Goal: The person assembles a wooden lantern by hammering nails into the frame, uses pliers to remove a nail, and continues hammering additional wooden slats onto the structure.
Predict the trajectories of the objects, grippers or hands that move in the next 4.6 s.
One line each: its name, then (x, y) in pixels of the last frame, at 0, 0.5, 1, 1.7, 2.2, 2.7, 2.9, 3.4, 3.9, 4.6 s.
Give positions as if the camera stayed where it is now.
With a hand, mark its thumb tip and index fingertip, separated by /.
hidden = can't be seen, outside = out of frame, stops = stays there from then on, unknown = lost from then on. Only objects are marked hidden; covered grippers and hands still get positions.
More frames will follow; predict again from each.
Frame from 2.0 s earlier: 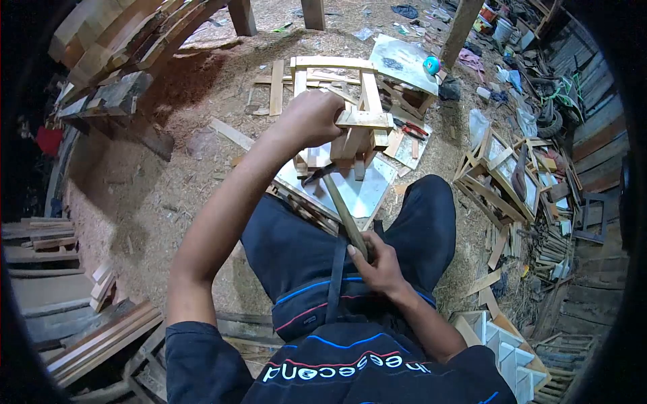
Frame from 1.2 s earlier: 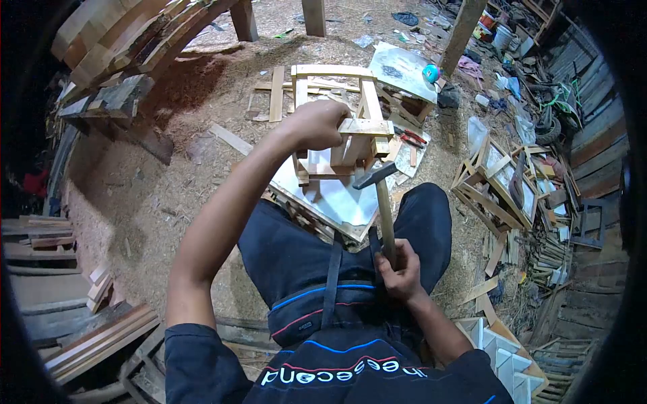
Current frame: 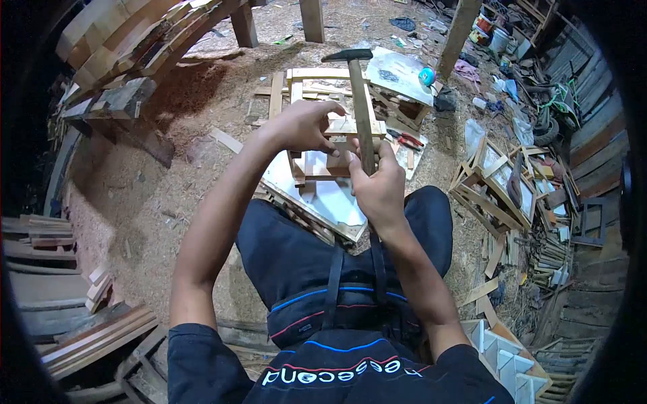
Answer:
hammer with wooden handle: (361, 109) (360, 108) (407, 105) (397, 103) (394, 102) (397, 104) (398, 105) (399, 105) (359, 77) (356, 89)
left hand: (333, 154)/(342, 113) (331, 146)/(343, 112) (329, 138)/(336, 118) (329, 133)/(336, 116) (329, 136)/(333, 123) (332, 132)/(328, 129) (332, 134)/(330, 129) (328, 137)/(330, 129) (327, 136)/(330, 129) (323, 133)/(326, 129)
right hand: (351, 156)/(360, 152) (348, 151)/(358, 147) (384, 139)/(396, 139) (374, 132)/(386, 131) (373, 133)/(385, 133) (374, 132)/(386, 130) (375, 132)/(386, 131) (377, 133)/(386, 132) (354, 113)/(366, 103) (350, 125)/(361, 113)

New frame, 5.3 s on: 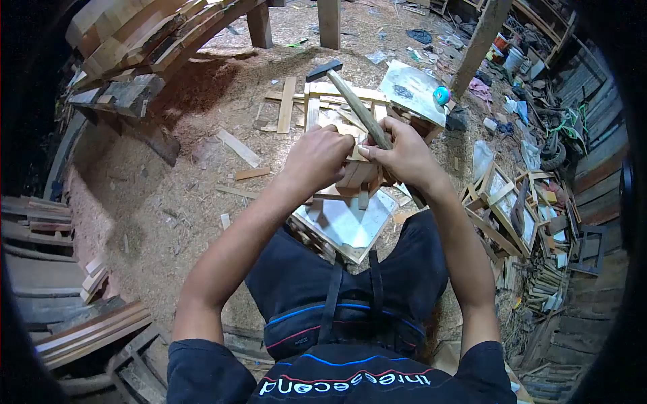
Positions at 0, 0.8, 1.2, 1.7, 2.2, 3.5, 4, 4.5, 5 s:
hammer with wooden handle: (363, 114) (362, 110) (416, 139) (413, 197) (407, 212) (393, 229) (397, 230) (381, 224) (378, 214)
left hand: (335, 159)/(338, 153) (337, 162)/(337, 158) (336, 171)/(345, 159) (344, 176)/(347, 165) (345, 166)/(347, 156) (347, 164)/(351, 153) (349, 158)/(352, 148) stops
right hand: (363, 151)/(372, 140) (364, 154)/(375, 144) (401, 178)/(398, 183) (399, 228)/(394, 243) (402, 224)/(391, 255) (382, 233)/(377, 261) (379, 231)/(374, 257) (375, 230)/(378, 256) (374, 219)/(374, 238)

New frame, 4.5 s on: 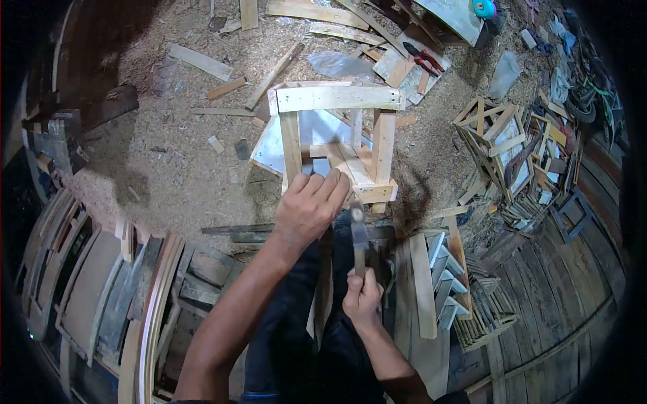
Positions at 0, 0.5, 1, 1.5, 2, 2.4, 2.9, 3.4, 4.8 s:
hammer with wooden handle: (359, 245) (357, 244) (382, 300) (367, 254) (392, 230) (381, 248) (390, 262) (399, 255) (435, 235)
pale wooden lantern frame: (337, 142) (336, 144) (336, 143) (336, 142) (335, 145) (333, 148) (319, 158) (333, 185) (365, 194)
left hand: (336, 191)/(340, 176) (334, 194)/(341, 177) (335, 193)/(342, 176) (333, 191)/(343, 176) (328, 196)/(341, 179) (330, 203)/(339, 185) (360, 201)/(346, 191) (379, 201)/(356, 176) (352, 174)/(331, 165)
right hand: (349, 274)/(351, 274) (349, 270)/(350, 266) (353, 285)/(355, 277) (356, 280)/(353, 278) (373, 274)/(362, 267) (360, 289)/(363, 284) (365, 305)/(370, 292) (374, 299)/(385, 272) (408, 295)/(431, 261)

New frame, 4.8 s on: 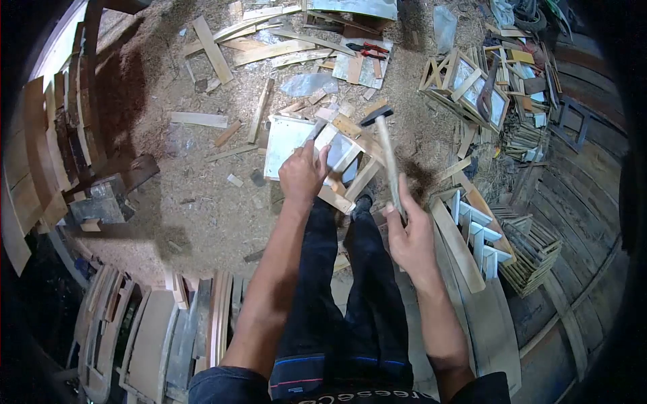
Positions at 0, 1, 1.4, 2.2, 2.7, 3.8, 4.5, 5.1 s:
hammer with wooden handle: (389, 160) (399, 162) (401, 166) (382, 187) (368, 189) (364, 169) (377, 172) (364, 173)
pale wooden lantern frame: (342, 160) (343, 154) (344, 159) (285, 149) (304, 152) (308, 158) stops
left hand: (326, 149)/(312, 150) (327, 147)/(312, 151) (337, 118)/(312, 97) (305, 173)/(292, 177) (344, 182)/(329, 170) (333, 178)/(327, 176) stops
right hand: (389, 209)/(399, 181) (407, 198)/(405, 183) (406, 197)/(400, 203) (389, 219)/(389, 210) (369, 211)/(368, 207) (374, 189)/(376, 190) (383, 194)/(381, 191) (377, 193)/(380, 195)

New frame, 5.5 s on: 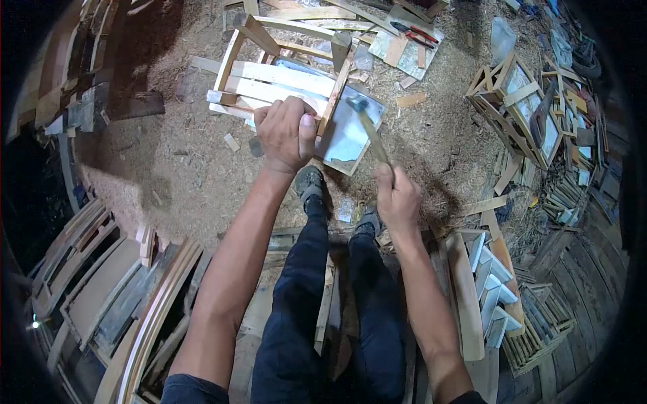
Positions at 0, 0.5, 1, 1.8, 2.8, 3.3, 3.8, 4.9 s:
hammer with wooden handle: (372, 135) (367, 136) (375, 141) (361, 148) (359, 152) (366, 69) (394, 82) (370, 90)
right hand: (380, 165)/(384, 174) (376, 165)/(380, 177) (371, 182)/(376, 175) (348, 205)/(373, 173) (340, 191)/(354, 178) (343, 101)/(357, 95) (371, 110)/(382, 107) (341, 100)/(350, 102)

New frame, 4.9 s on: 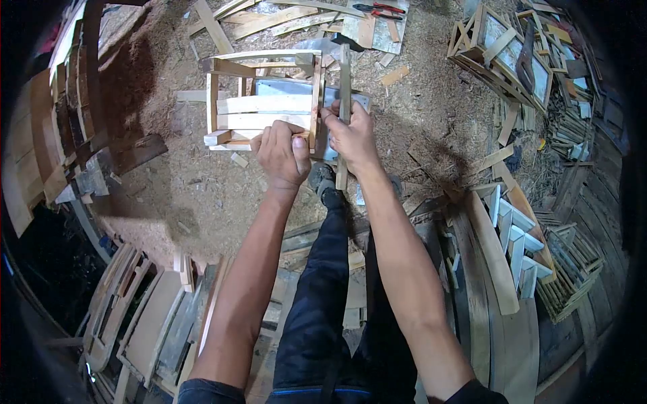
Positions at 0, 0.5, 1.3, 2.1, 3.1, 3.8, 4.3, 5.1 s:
hammer with wooden handle: (345, 96) (346, 93) (377, 126) (408, 56) hidden (412, 54) stops
pale wooden lantern frame: (265, 104) (270, 99) (269, 99) (273, 100) (273, 100) (273, 100) (270, 81) (272, 81)
red-handled pliers: (380, 10) (380, 10) (380, 10) (380, 10) (405, 17) (372, 132) (346, 127) (345, 109)
left hand: (302, 134)/(298, 133) (302, 133)/(297, 132) (300, 132)/(298, 132) (391, 56)/(393, 60) (416, 41)/(415, 38) (312, 150)/(304, 90) (321, 122)/(310, 57) (314, 119)/(315, 56)
right hand: (322, 112)/(331, 110) (326, 111)/(332, 97) (371, 142)/(375, 144) (413, 67)/(418, 63) (412, 25)/(416, 25) (368, 149)/(368, 139) (346, 146)/(345, 142) (347, 133)/(352, 123)

